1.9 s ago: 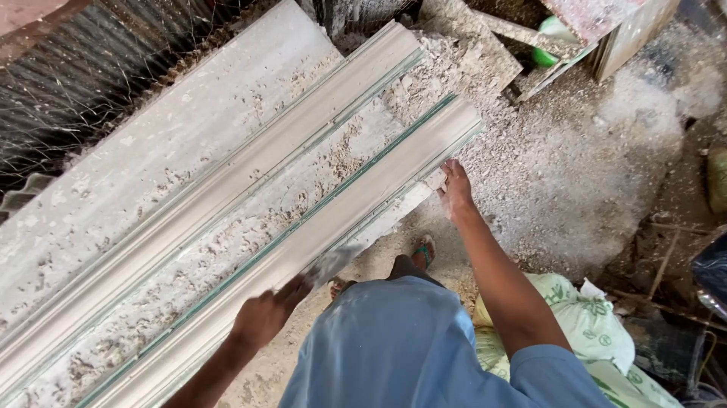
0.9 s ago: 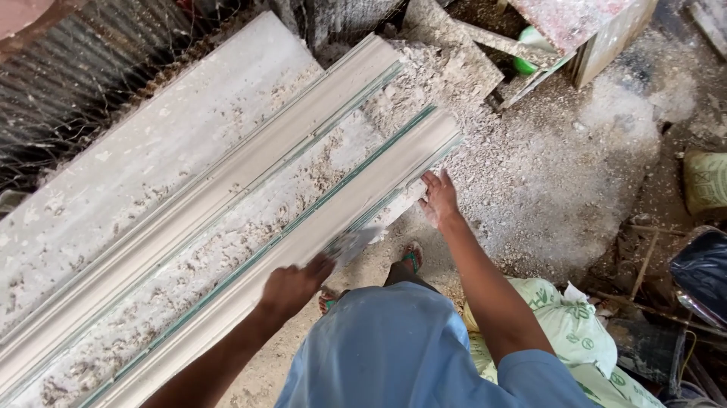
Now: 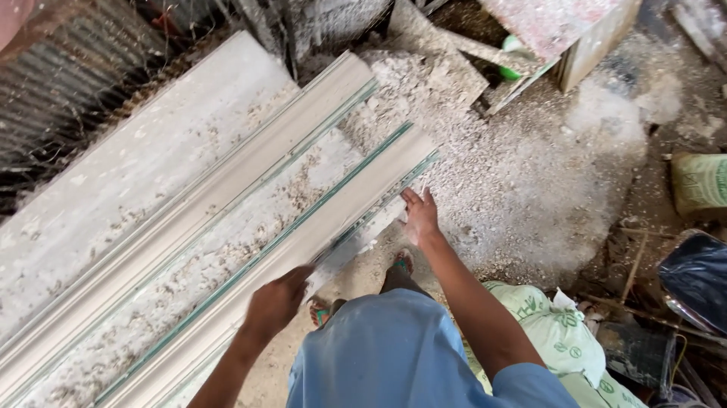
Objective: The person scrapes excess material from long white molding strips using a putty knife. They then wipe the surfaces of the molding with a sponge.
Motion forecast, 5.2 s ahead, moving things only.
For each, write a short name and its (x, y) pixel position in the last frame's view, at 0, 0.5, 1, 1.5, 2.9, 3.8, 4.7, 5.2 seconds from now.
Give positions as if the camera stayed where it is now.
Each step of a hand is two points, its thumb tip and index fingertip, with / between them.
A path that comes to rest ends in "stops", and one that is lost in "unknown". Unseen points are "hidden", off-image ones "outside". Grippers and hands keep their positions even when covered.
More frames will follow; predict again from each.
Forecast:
putty knife with purple patterned handle: (324, 260) (392, 195) (388, 199) hidden outside outside outside outside
left hand: (304, 286)/(311, 271) (383, 213)/(390, 199) (375, 226)/(382, 210) (423, 205)/(424, 174) outside outside outside outside
right hand: (429, 188)/(405, 186) (429, 193)/(402, 188) (447, 198)/(431, 202) (432, 215)/(437, 206) outside outside outside outside

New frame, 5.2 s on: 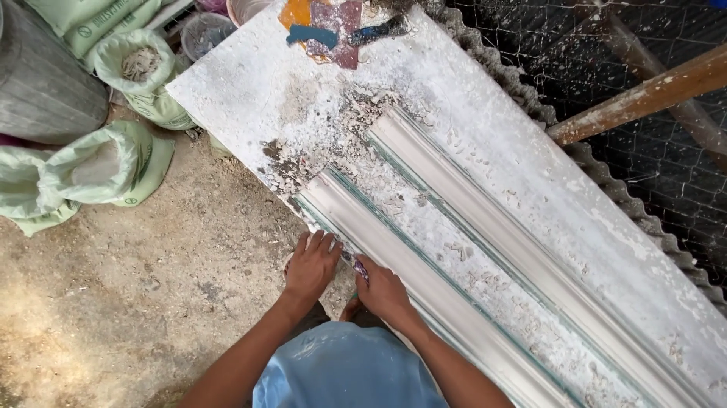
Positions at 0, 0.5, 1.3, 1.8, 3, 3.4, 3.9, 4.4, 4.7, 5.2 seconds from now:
putty knife with purple patterned handle: (350, 258) (335, 244) (286, 225) (312, 213) (323, 210) (457, 336) (290, 195) (472, 370) (498, 380) (476, 365)
left hand: (333, 255)/(339, 246) (312, 245)/(327, 236) (291, 232)/(299, 235) (288, 216)/(292, 206) (301, 199)/(311, 203) (433, 334)/(449, 341) (245, 152)/(276, 187) (449, 356)/(457, 368) (476, 375)/(480, 377) (465, 363)/(473, 358)
right hand: (358, 274)/(359, 256) (340, 262)/(342, 246) (288, 285)/(299, 255) (390, 331)/(380, 347) (380, 311)/(380, 304) (390, 326)/(388, 319) (407, 325)/(402, 314) (408, 364)/(402, 344) outside/(418, 396) (474, 405)/(463, 385)

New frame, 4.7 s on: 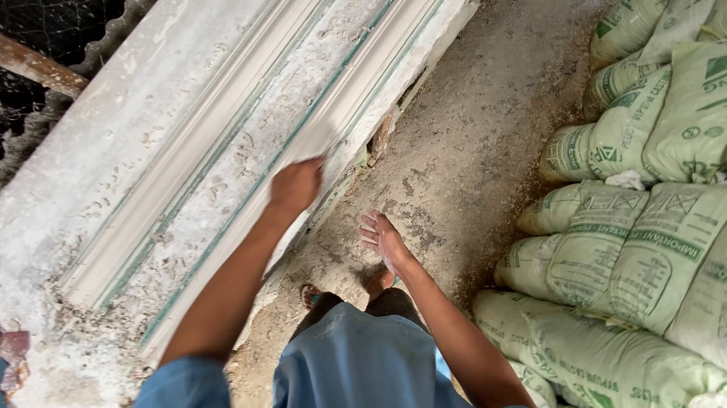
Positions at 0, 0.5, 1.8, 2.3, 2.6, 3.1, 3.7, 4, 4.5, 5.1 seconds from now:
putty knife with purple patterned handle: (323, 150) (308, 176) (435, 9) (404, 38) outside outside outside outside outside outside
left hand: (319, 175)/(327, 165) (303, 191)/(304, 178) (421, 37)/(435, 24) (403, 54)/(401, 51) (425, 17)/(425, 9) outside outside outside outside outside
right hand: (378, 212)/(372, 211) (365, 160)/(361, 163) (439, 60)/(424, 79) outside/(473, 5) outside/(468, 9) outside outside outside outside outside

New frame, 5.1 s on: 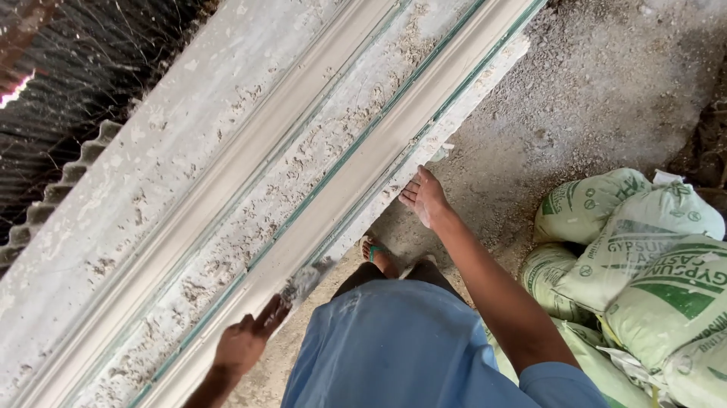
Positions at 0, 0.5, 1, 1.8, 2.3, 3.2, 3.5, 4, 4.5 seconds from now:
putty knife with purple patterned handle: (290, 295) (388, 188) (388, 167) (392, 162) (395, 157) (391, 174) (381, 189) (392, 177) (482, 71)
left hand: (259, 321)/(291, 307) (369, 212)/(383, 199) (381, 185)/(382, 176) (383, 181)/(385, 173) (384, 177)/(385, 170) (380, 192)/(381, 186) (339, 216)/(376, 197) (366, 207)/(385, 191) (459, 106)/(479, 89)
right hand: (421, 170)/(418, 173) (439, 171)/(415, 179) (439, 162)/(413, 183) (481, 100)/(470, 124) (488, 104)/(471, 125) (485, 109)/(464, 126) (485, 107)/(467, 125) (486, 113)/(463, 127) (488, 112)/(462, 125)

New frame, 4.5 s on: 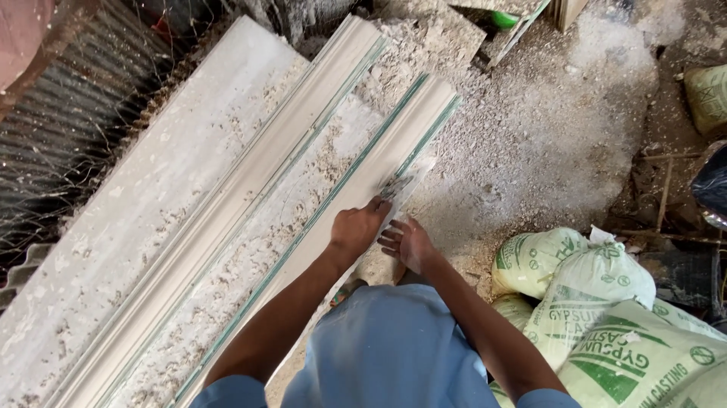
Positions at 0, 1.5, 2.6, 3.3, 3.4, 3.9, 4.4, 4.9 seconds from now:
putty knife with purple patterned handle: (389, 192) outside outside outside outside outside outside outside
left hand: (370, 225)/(388, 207) outside outside outside outside outside outside outside
right hand: (408, 214)/(388, 221) (345, 234)/(340, 235) outside outside outside outside outside outside

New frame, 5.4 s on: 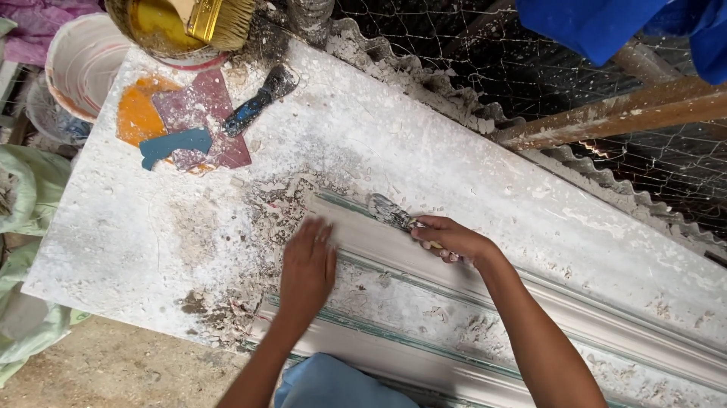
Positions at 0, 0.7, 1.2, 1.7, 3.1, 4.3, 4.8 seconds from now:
putty knife with purple patterned handle: (407, 223) (359, 223) (375, 208) (475, 260) (588, 297) (482, 266) (480, 260)
left hand: (335, 247)/(332, 227) (360, 244)/(360, 235) (358, 215)/(356, 207) (449, 267)/(473, 270) (574, 301)/(577, 295) (456, 255)/(474, 269) (457, 250)/(468, 266)
right hand: (413, 230)/(409, 227) (380, 300)/(374, 262) (513, 345)/(535, 335) (527, 351)/(543, 339) (533, 370)/(547, 347) (616, 380)/(628, 363) (619, 380)/(628, 363)

